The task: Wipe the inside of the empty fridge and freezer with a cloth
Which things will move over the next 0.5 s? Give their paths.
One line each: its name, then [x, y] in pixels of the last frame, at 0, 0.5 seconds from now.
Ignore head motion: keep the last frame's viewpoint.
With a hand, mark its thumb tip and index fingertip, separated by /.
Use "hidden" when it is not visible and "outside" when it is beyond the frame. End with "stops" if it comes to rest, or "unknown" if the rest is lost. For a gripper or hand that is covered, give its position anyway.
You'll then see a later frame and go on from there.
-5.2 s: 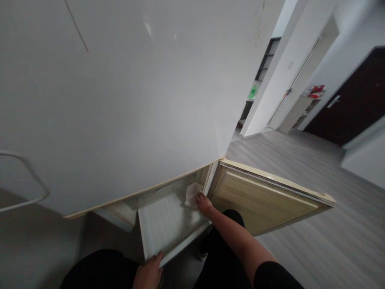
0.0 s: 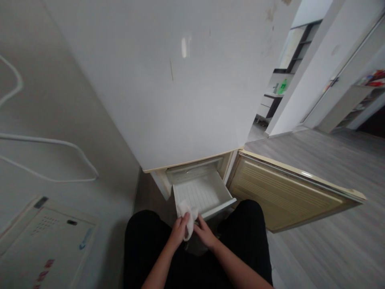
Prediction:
white cleaning cloth: [188, 217] [197, 212]
left hand: [188, 213]/[189, 222] [189, 213]/[189, 211]
right hand: [192, 224]/[191, 216] [204, 212]/[205, 211]

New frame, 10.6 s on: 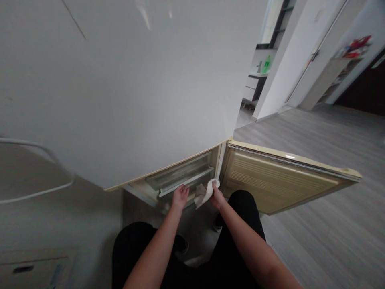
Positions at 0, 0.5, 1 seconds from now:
white cleaning cloth: [205, 193] [205, 203] [194, 197]
right hand: [209, 182]/[207, 185] [203, 199]/[203, 199] [198, 206]/[201, 213]

